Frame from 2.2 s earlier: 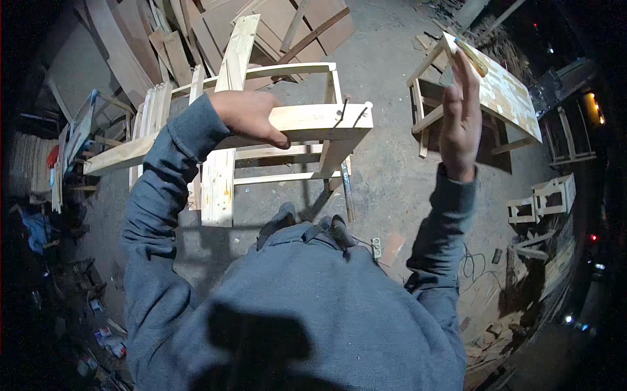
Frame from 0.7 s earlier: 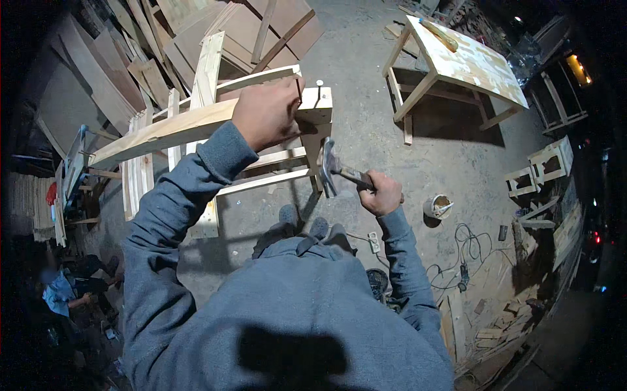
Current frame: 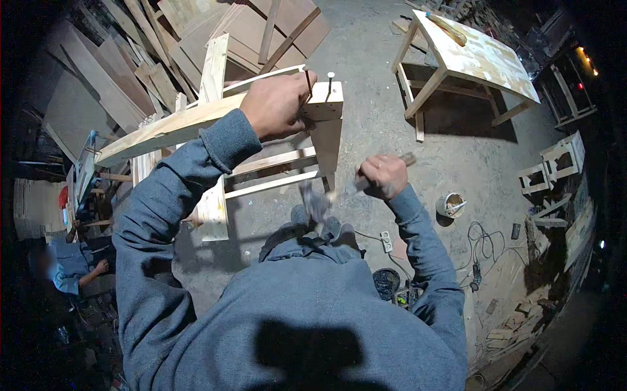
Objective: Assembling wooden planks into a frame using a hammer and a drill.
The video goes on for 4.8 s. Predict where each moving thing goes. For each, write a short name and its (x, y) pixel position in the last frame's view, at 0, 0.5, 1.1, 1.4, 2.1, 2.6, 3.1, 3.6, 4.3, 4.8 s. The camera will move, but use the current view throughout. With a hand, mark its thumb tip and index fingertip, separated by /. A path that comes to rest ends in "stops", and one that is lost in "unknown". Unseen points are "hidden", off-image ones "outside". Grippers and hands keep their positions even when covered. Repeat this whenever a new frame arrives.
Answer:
L-shaped curved wooden plank assembly with nails: (216, 115) (215, 112) (219, 103) (221, 103) (221, 109) (218, 111) (218, 108) (223, 105) (222, 104) (222, 100)
claw hammer: (348, 188) (348, 208) (419, 160) (352, 170) (428, 76) (574, 183) (607, 190) hidden (599, 185) (410, 119)
left hand: (305, 120)/(305, 88) (299, 118)/(310, 80) (300, 110)/(316, 67) (297, 112)/(318, 65) (314, 107)/(319, 82) (318, 107)/(321, 81) (317, 109)/(320, 79) (322, 106)/(323, 80) (323, 107)/(323, 79) (329, 108)/(331, 76)
right hand: (361, 175)/(366, 170) (359, 181)/(362, 179) (416, 166)/(404, 162) (357, 175)/(352, 182) (436, 131)/(444, 126) unknown

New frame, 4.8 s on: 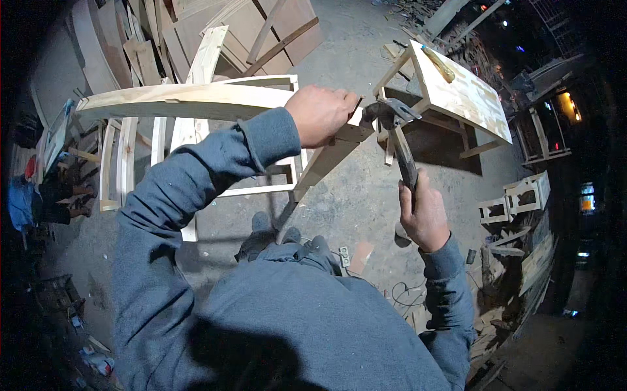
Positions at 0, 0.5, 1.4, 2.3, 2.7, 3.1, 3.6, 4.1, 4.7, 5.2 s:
L-shaped curved wooden plank assembly with nails: (225, 101) (213, 86) (203, 90) (191, 94) (192, 96) (192, 97) (192, 103) (187, 156) (216, 140) (197, 151)
claw hammer: (404, 156) (515, 206) hidden (415, 144) (469, 166) (521, 194) (418, 160) (399, 124) (415, 106) (378, 110)
left hand: (331, 133)/(340, 102) (292, 122)/(294, 97) (297, 127)/(303, 95) (302, 129)/(305, 99) (303, 126)/(304, 97) (308, 128)/(303, 102) (310, 130)/(308, 104) (308, 167)/(307, 148) (190, 155)/(193, 128) (168, 170)/(163, 143)
right hand: (405, 190)/(414, 184) (542, 218)/(540, 195) unknown

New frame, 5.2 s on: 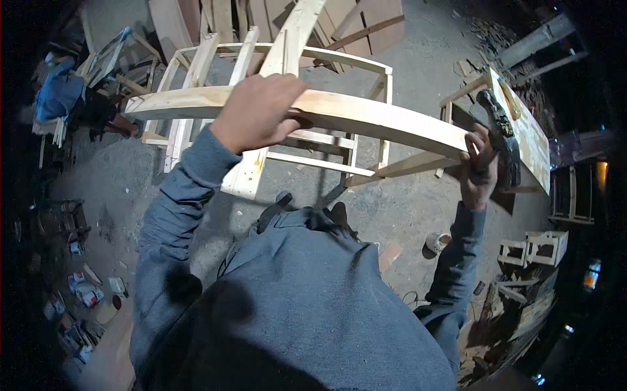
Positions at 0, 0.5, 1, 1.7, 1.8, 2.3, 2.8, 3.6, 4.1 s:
L-shaped curved wooden plank assembly with nails: (338, 111) (247, 92) (249, 87) (292, 63) (298, 62) (298, 65) (309, 52) (354, 59) (275, 84)
claw hammer: (500, 142) (453, 115) (471, 120) (478, 107) (479, 109) (478, 102) (498, 119) (500, 130) (495, 126)
left hand: (294, 119)/(302, 88) (348, 110)/(353, 93) (350, 104)/(350, 90) (216, 245)/(214, 239) (220, 270)/(219, 267) (237, 275)/(238, 270) (258, 286)/(259, 282) (248, 288)/(248, 282) (113, 91)/(125, 65)
right hand: (465, 154)/(474, 138) (441, 135)/(448, 112) (450, 129)/(455, 116) (457, 118)/(455, 111) (456, 117)/(456, 110) (456, 122)/(465, 109) (471, 130)/(471, 119) (478, 145)/(482, 138) (473, 139)/(474, 127)

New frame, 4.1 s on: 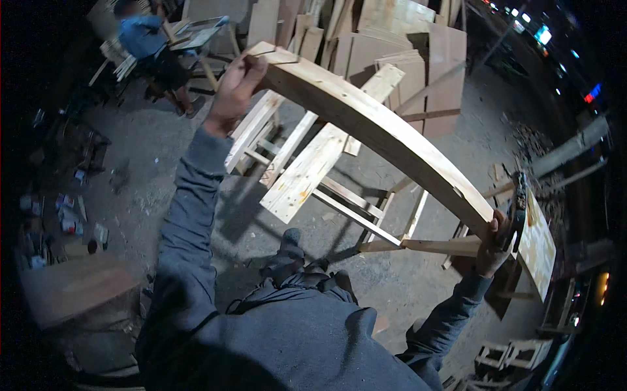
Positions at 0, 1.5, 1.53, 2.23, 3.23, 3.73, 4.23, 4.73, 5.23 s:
L-shaped curved wooden plank assembly with nails: (382, 132) (390, 154) (389, 145) (374, 118) (296, 159) (271, 133) (277, 159) (279, 162) (292, 212)
claw hammer: (514, 215) (524, 308) (519, 315) (474, 345) (295, 163) (296, 174) (296, 177) (296, 175) (291, 205)
left hand: (260, 59)/(270, 46) (236, 87)/(245, 66) (233, 87)/(243, 65) (243, 81)/(244, 69) (213, 115)/(246, 104) (218, 109)/(252, 98) (216, 118)/(249, 103) (217, 120)/(250, 103) (210, 116)/(242, 99)
right hand: (495, 223)/(498, 214) (516, 279)/(516, 266) (521, 296)/(519, 284) unknown

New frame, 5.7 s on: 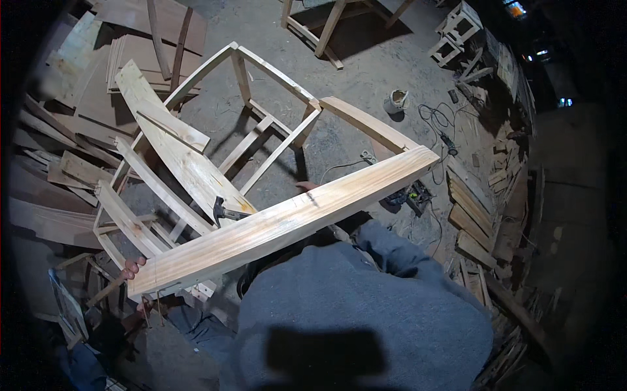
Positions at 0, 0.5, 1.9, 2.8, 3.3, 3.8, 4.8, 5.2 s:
L-shaped curved wooden plank assembly with nails: (299, 217) (304, 184) (264, 160) (256, 150) (252, 149) (221, 144) (212, 139) (231, 157)
red corded electric drill: hidden hidden hidden hidden hidden (396, 228) (378, 242) (382, 239)
left hand: (145, 311)/(131, 277) (149, 301)/(145, 282) (248, 253)/(258, 249) (228, 249)/(235, 244) (238, 248)/(246, 243) (243, 262)/(255, 256) (230, 269)/(224, 266) (257, 244)/(230, 242)
right hand: (305, 199)/(300, 181) (377, 131)/(359, 123) (379, 213)/(384, 213) (388, 221)/(387, 222) (380, 227)/(379, 227) (367, 215)/(366, 216) (367, 237)/(361, 236) (380, 242)/(379, 244)

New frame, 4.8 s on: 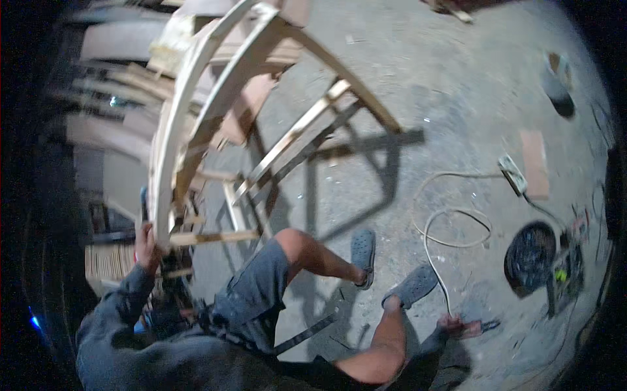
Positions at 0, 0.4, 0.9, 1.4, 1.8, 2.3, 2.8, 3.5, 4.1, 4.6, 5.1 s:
L-shaped curved wooden plank assembly with nails: (181, 98) (189, 116) (193, 94) (197, 87) (199, 95) (194, 102) (204, 51) outside (317, 0) (319, 5) (304, 4)
red corded electric drill: (472, 328) (472, 332) (488, 328) (462, 335) (494, 273) (518, 174) (535, 226) (540, 195) (192, 23) (169, 22) (165, 13)
left hand: (151, 232)/(154, 227) (177, 224)/(167, 209) (191, 221)/(186, 218) (200, 226)/(192, 222) (199, 228)/(192, 223) (184, 227)/(186, 220) (170, 206)/(182, 196) (269, 108)/(292, 117) (290, 127)/(302, 134) (298, 132)/(308, 130) (285, 134)/(303, 143)
right hand: (462, 312)/(455, 308) (462, 338)/(459, 340) (472, 362)/(472, 372) (461, 348)/(466, 357) (516, 276)/(520, 286) (535, 226)/(537, 237) (527, 230)/(535, 237) (544, 237)/(570, 237) unknown

